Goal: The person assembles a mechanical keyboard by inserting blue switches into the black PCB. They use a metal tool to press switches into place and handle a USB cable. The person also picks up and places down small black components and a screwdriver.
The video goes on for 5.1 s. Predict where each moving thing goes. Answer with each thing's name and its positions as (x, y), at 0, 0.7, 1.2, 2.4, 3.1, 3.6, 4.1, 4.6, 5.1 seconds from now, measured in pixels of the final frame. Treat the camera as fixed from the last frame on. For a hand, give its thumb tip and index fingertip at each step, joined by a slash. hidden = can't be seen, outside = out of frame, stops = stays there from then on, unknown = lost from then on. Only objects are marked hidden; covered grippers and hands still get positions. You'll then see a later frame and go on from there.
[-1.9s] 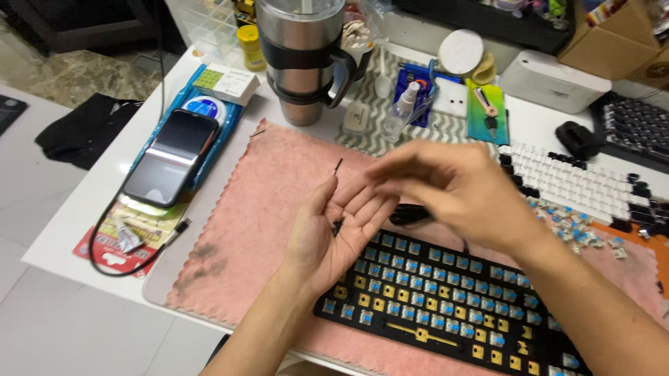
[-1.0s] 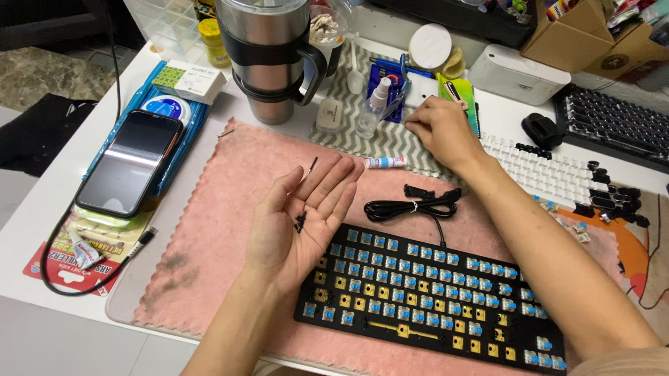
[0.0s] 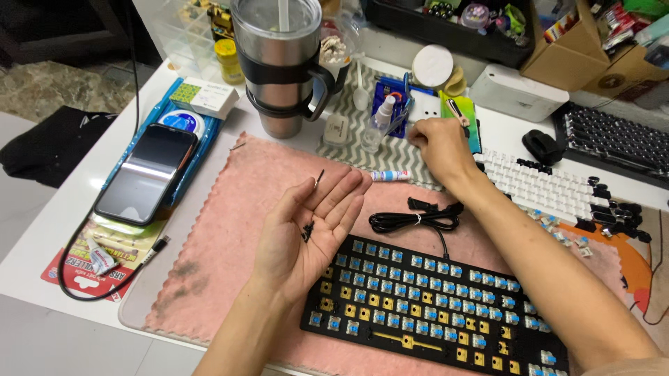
left hand: (314, 183)/(349, 172) (317, 183)/(350, 173) (317, 184)/(350, 175) (357, 212)/(376, 209) (315, 178)/(324, 185) (295, 174)/(307, 178) (345, 194)/(356, 201) (375, 192)/(383, 197) (448, 254)/(426, 280)
right hand: (419, 138)/(408, 140) (408, 143)/(403, 126) (407, 140)/(404, 132) (371, 215)/(367, 204) (409, 140)/(408, 135) (426, 154)/(428, 144) (439, 264)/(434, 257) (434, 266)/(430, 257) (488, 286)/(489, 271)

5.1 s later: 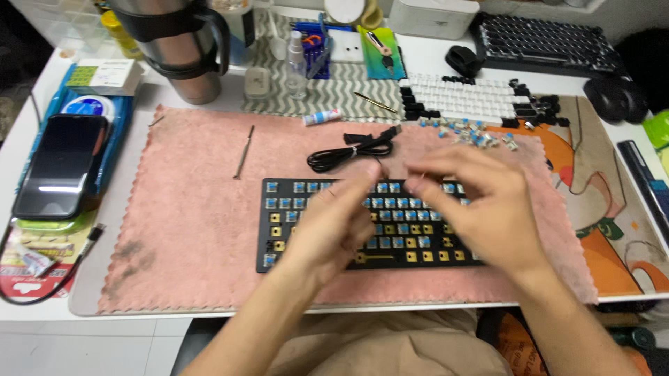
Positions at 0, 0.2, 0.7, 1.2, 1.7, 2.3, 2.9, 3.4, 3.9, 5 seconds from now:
bunch of small black screws: hidden hidden hidden hidden hidden (417, 271) (421, 290) hidden hidden (441, 287)
left hand: (374, 167)/(359, 196) (416, 211)/(406, 231) (433, 243)/(456, 257) (414, 249)/(444, 259) (400, 245)/(434, 254) (403, 213)/(466, 218) (443, 247)/(470, 247) (472, 270)/(488, 272) (464, 253)/(498, 267) (437, 230)/(496, 243)
right hand: (410, 183)/(408, 169) (432, 226)/(429, 215) (465, 206)/(462, 202) (420, 188)/(418, 190) (421, 185)/(418, 189) (439, 267)/(431, 257) (472, 274)/(471, 265) (496, 271)/(494, 261) (500, 190)/(497, 180) (504, 280)/(474, 272)

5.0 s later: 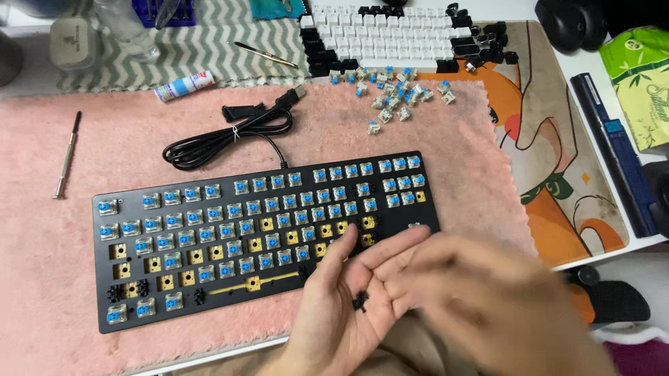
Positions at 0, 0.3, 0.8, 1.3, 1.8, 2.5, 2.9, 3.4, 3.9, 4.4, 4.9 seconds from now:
bunch of small black screws: (361, 301) hidden hidden hidden (372, 320) (369, 323) (363, 320) (361, 314) (376, 313) hidden hidden
left hand: (354, 228)/(426, 234) (369, 244)/(438, 251) (397, 252)/(444, 254) (406, 275)/(440, 282) (402, 274)/(438, 285) (396, 272)/(435, 287) (391, 267)/(435, 285) (362, 246)/(432, 254) (376, 241)/(444, 249) (424, 310)/(447, 306) (414, 309)/(425, 310)
right hand: (430, 292)/(393, 288) (394, 328)/(368, 318) (401, 320)/(380, 302) (422, 197)/(421, 192) (407, 195)/(404, 190) (409, 196)/(409, 197) (413, 185)/(413, 183) (428, 209)/(413, 196) (393, 321)/(381, 305) (444, 312)/(439, 315) (437, 322)/(429, 312)

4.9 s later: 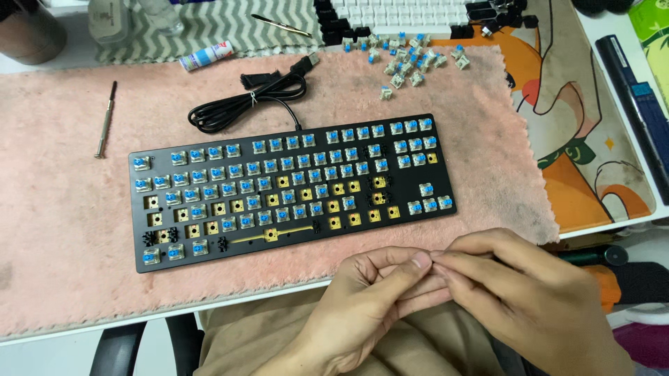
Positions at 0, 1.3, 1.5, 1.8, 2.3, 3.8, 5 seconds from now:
bunch of small black screws: hidden (338, 293) (338, 287) (346, 291) (352, 315) (269, 309) (259, 340)
left hand: (424, 260)/(435, 261) (345, 231)/(408, 237) (324, 217)/(405, 216) (333, 217)/(411, 220) (358, 248)/(394, 250) (240, 229)/(327, 227) (252, 264)/(329, 274)
right hand: (447, 271)/(439, 261) (441, 203)/(423, 180) (392, 282)/(387, 276) (360, 291)/(351, 282) (373, 263)/(366, 247) (283, 308)/(260, 296) (296, 239)/(292, 223)

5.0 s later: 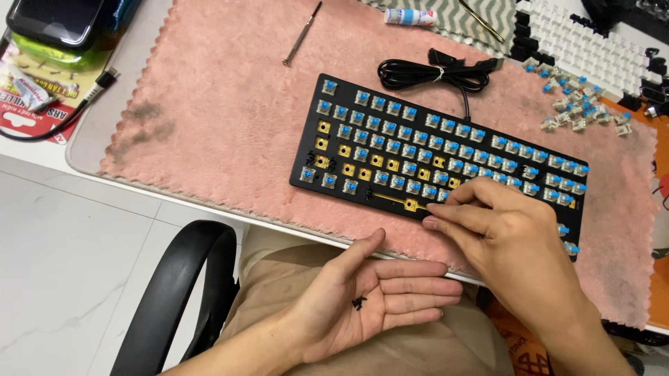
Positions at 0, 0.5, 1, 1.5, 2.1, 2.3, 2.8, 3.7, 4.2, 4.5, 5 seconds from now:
bunch of small black screws: (359, 303) (347, 284) (346, 284) (355, 301) (352, 298) (353, 291) (344, 281) (351, 285) (350, 283) (353, 282) (355, 280)
left hand: (382, 232)/(445, 272) (343, 199)/(427, 232) (348, 203)/(423, 229) (388, 238)/(444, 272) (384, 236)/(439, 276) (372, 219)/(438, 254) (343, 195)/(427, 235) (366, 218)/(420, 243) (368, 217)/(419, 239) (370, 216)/(419, 231) (369, 211)/(419, 228)
right hand: (427, 227)/(428, 211) (370, 291)/(358, 278) (368, 293)/(366, 277) (399, 201)/(399, 195) (398, 203)/(393, 195) (412, 205)/(405, 197) (349, 290)/(344, 279) (315, 183)/(313, 177) (314, 177)/(319, 170) (314, 175)/(312, 165) (312, 177)/(315, 175)

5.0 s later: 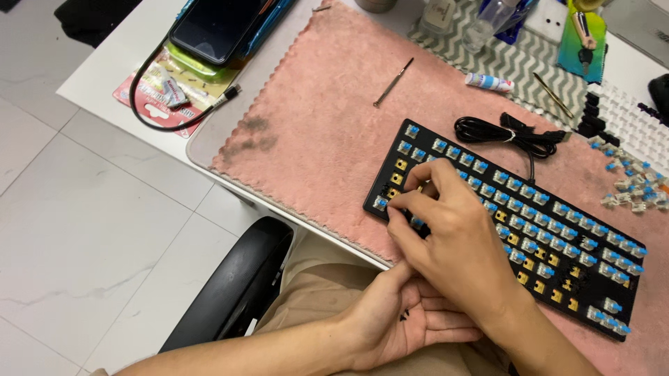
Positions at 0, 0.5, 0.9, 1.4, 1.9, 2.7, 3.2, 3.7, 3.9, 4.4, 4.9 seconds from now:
bunch of small black screws: (403, 314) (402, 312) (400, 313) (402, 301) hidden hidden hidden hidden hidden hidden hidden
left hand: (428, 250)/(475, 277) (428, 247)/(476, 280) (427, 248)/(475, 280) (424, 235)/(472, 263) (398, 209)/(478, 246) (439, 261)/(468, 291) (453, 278)/(465, 321) (442, 271)/(458, 305) (440, 267)/(458, 299) (403, 230)/(474, 266) (418, 262)/(473, 293)
right hand: (390, 210)/(392, 209) (391, 205)/(391, 204) (391, 205)/(390, 204) (391, 203)/(392, 204) (397, 307)/(391, 295) (452, 201)/(449, 198) (406, 173)/(398, 168) (406, 175)/(392, 172) (410, 173)/(398, 171) (407, 321)/(388, 299) (425, 331)/(436, 350)

